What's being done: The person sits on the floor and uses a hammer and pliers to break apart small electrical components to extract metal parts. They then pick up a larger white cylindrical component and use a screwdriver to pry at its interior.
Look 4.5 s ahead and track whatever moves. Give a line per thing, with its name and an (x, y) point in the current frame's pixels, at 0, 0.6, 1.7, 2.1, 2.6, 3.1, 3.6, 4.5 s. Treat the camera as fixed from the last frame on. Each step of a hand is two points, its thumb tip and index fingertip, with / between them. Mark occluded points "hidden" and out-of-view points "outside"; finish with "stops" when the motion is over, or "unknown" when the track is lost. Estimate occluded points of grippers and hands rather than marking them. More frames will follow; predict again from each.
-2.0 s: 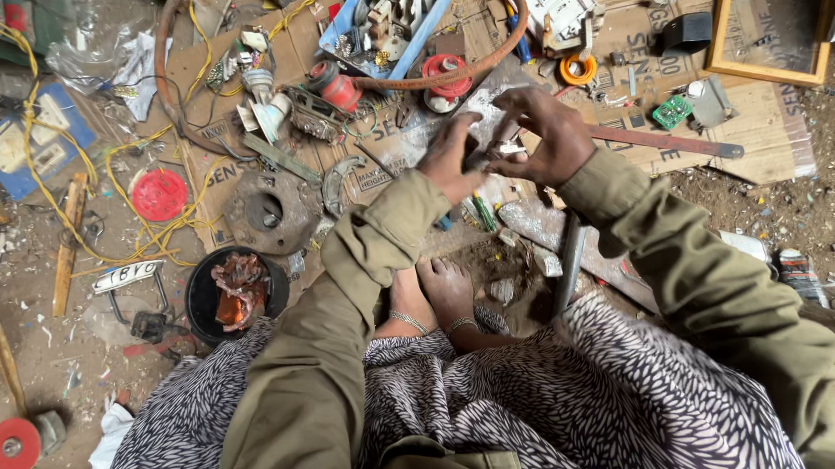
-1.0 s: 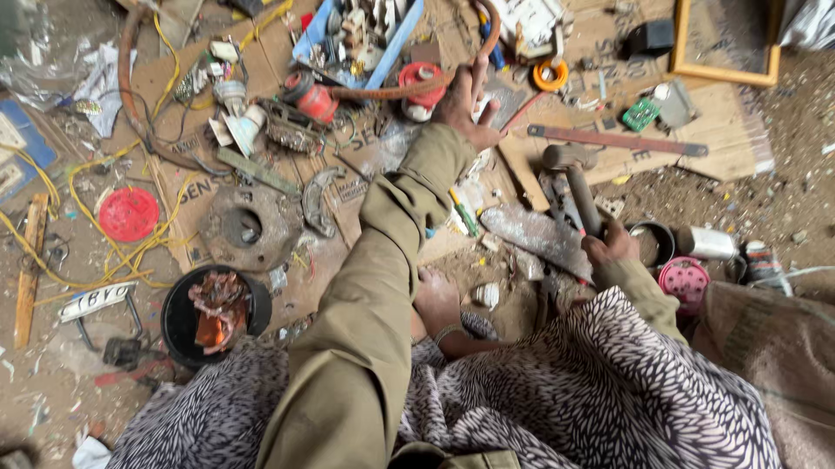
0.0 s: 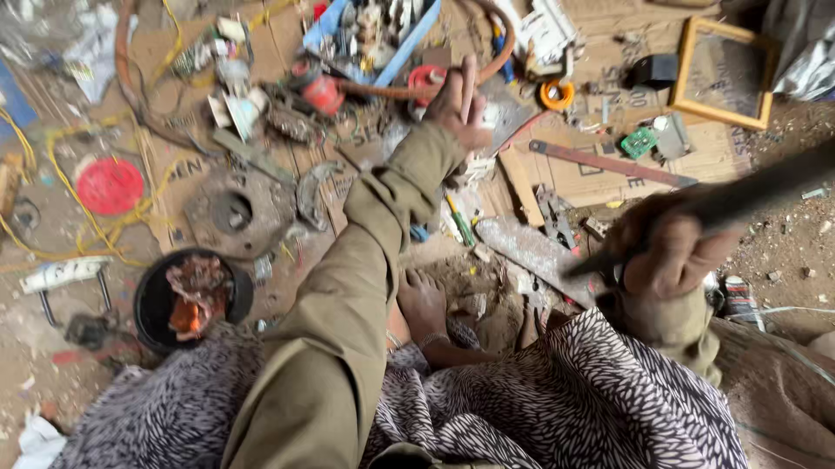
metal-handled hammer: (750, 191) (774, 206) (613, 219) (584, 236) (585, 229) (588, 218) stops
pink-handled pliers: (467, 91) (465, 77) (397, 157) (381, 147) (405, 172) (437, 184) (407, 173) (435, 166)
white plastic switch casing: hidden hidden hidden hidden (543, 143) (462, 185) (487, 216) (477, 225)
left hand: (492, 121)/(475, 71) (483, 111)/(461, 60) (391, 171)/(402, 139) (385, 171)/(364, 136) (397, 178)/(410, 153) (438, 215)/(449, 193) (396, 194)/(398, 111) (432, 210)/(442, 177)
right hand: (641, 212)/(628, 221) (568, 212)/(569, 211) (592, 264)/(599, 269) (590, 231)/(597, 226) (546, 161)/(549, 159) (464, 196)/(451, 165) (494, 220)/(505, 206) (492, 230)/(490, 217)

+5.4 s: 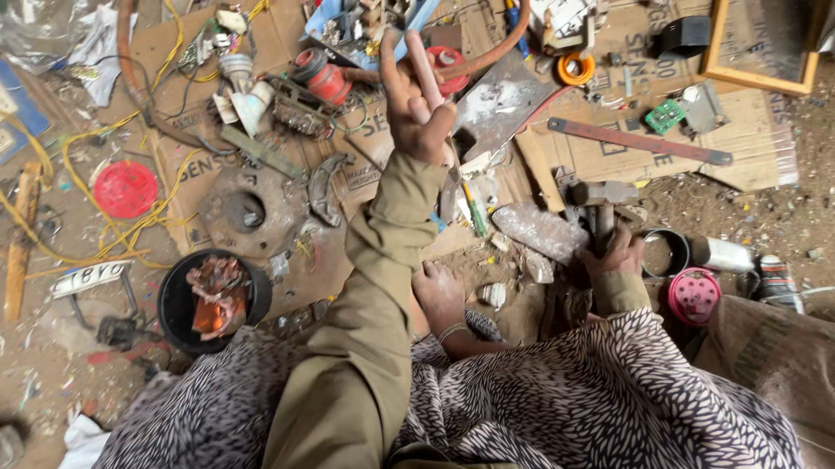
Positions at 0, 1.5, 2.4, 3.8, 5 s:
metal-handled hammer: (604, 219) (789, 147) (671, 194) (650, 139) (608, 233)
pink-handled pliers: (425, 89) (448, 89) (456, 94) (445, 113) (344, 163)
white plastic switch casing: hidden (487, 148) hidden hidden (830, 127)
left hand: (443, 109)/(391, 37) (467, 90)/(453, 70) (485, 119)/(462, 85) (468, 126)/(446, 98) (315, 143)/(310, 138)
right hand: (583, 257)/(616, 226) (688, 188)/(688, 181) (619, 211)/(621, 212) (569, 204)/(576, 202) (602, 283)/(608, 295)

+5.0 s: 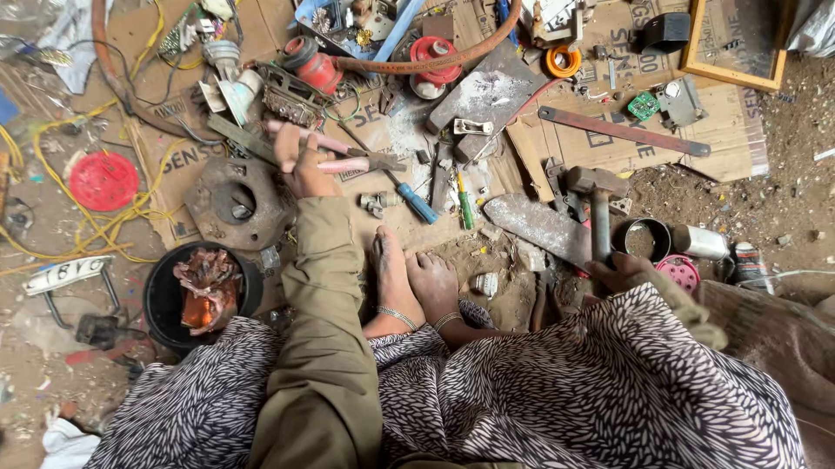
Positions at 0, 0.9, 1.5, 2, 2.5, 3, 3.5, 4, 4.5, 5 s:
pink-handled pliers: (339, 155) (344, 151) (334, 156) (353, 192) stops
small white and brass terminal piece: hidden hidden hidden (508, 192) (526, 228) (520, 219) (524, 207) (518, 205) (514, 208) (509, 215)
left hand: (313, 133)/(307, 128) (324, 129)/(318, 115) (276, 140)/(225, 119) (505, 206)/(508, 181) (515, 227)/(514, 217) (508, 224)/(507, 216) (484, 193)/(501, 183) (511, 218)/(518, 186) (504, 214)/(516, 186) (499, 215)/(512, 175)
right hand: (592, 268)/(597, 279) (609, 101)/(604, 85) (460, 178)/(458, 169) (527, 207)/(522, 194) (525, 235)/(543, 227) (524, 228)/(522, 217) (539, 212)/(531, 200) (526, 220)/(531, 209) (523, 217)/(526, 201) (514, 226)/(517, 207)

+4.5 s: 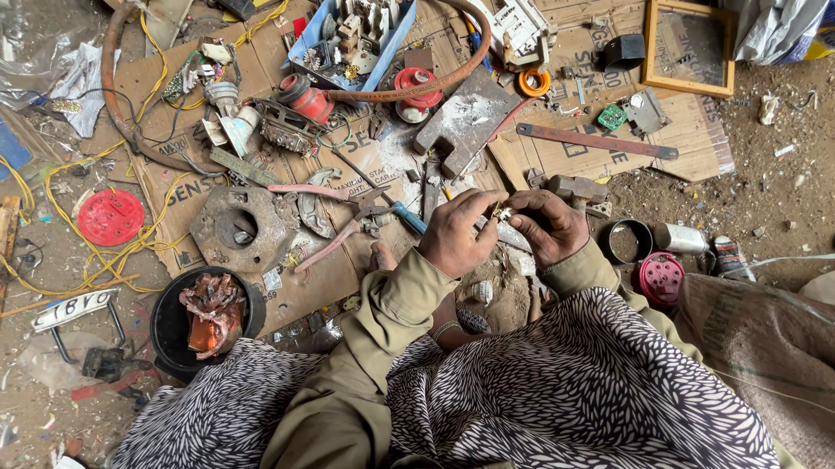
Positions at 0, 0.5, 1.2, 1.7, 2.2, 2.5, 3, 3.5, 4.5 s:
metal-handled hammer: (578, 199) (578, 199) (578, 199) (578, 199) (578, 199) (578, 199) (578, 199) (578, 199) (569, 217)
left hand: (492, 219)/(502, 191) (489, 220)/(497, 180) (481, 218)/(496, 188) (490, 220)/(504, 194) (489, 217)/(499, 202) (489, 217)/(495, 202) (494, 214)/(487, 218) (491, 217)/(487, 219) (447, 152)/(436, 156)
right hand: (512, 221)/(514, 205) (504, 230)/(506, 211) (495, 236)/(497, 214) (507, 226)/(503, 204) (504, 227)/(499, 201) (509, 222)/(496, 215) (511, 218)/(503, 206) (512, 218)/(499, 210) (554, 253)/(581, 227)

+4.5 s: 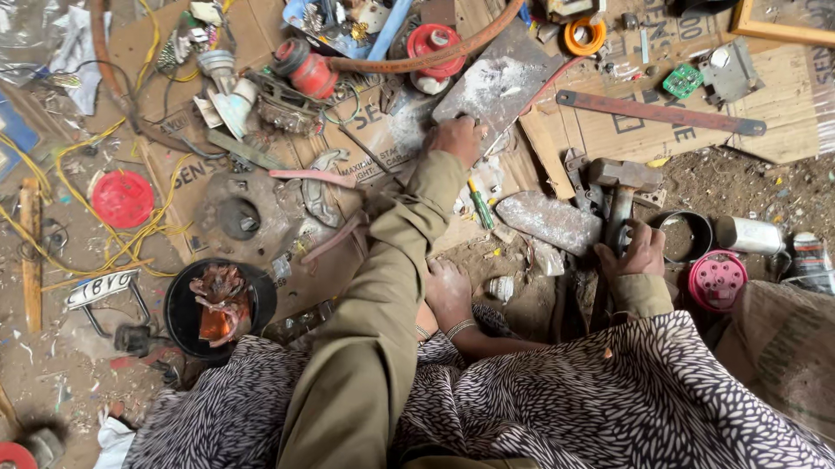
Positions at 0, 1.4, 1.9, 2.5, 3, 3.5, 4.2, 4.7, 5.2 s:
pink-handled pliers: (347, 202) (357, 199) (369, 193) (415, 219) (448, 320) (455, 325) (455, 315) (460, 307) (458, 287)
small white and brass terminal piece: hidden (516, 238) (512, 249) (527, 226) (520, 223) (519, 228) (516, 230) (512, 233) (503, 222)
left hand: (483, 126)/(470, 130) (350, 234)/(343, 199) (355, 225)/(352, 185) (388, 238)/(416, 219) (420, 336)/(459, 321) (414, 333)/(449, 329) (429, 325)/(447, 320) (442, 327)/(449, 312) (441, 307)/(430, 306)
right hand: (598, 247)/(634, 220) (514, 246)/(515, 229) (509, 253)/(507, 238) (526, 240)/(523, 219) (522, 240)/(528, 203) (532, 244)/(518, 215) (517, 241)/(514, 227) (513, 233)/(509, 247) (529, 222)/(518, 226)

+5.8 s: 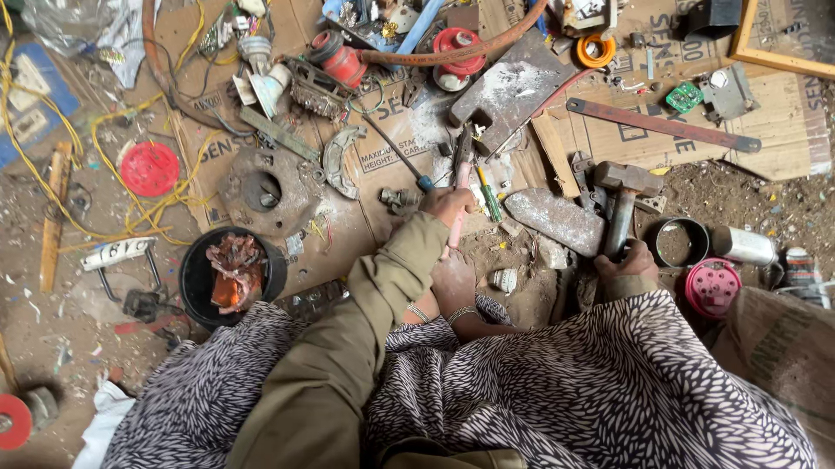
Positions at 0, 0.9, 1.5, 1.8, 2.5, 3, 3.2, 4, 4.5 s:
metal-handled hammer: (621, 214) (549, 146) (785, 107) (527, 165) (523, 186) (743, 119) (535, 194) (525, 168) (566, 136)
pink-handled pliers: (461, 182) (467, 172) (472, 166) (470, 176) (475, 185) (475, 161) (479, 195) (470, 170) (476, 165)
left hand: (469, 204)/(467, 213) (478, 186)/(477, 202) (483, 184)/(483, 198) (479, 175)/(477, 188) (484, 175)/(481, 194) (489, 164)/(488, 185) (482, 183)/(486, 187) (482, 181)/(478, 196) (487, 195)/(482, 202)
right hand: (602, 259)/(635, 247) (547, 217)/(571, 199) (660, 204)/(696, 187) (525, 216)/(544, 199) (535, 212)/(553, 198) (589, 212)/(609, 193) (548, 226)/(569, 211) (528, 224)/(548, 198) (577, 203)/(559, 219)

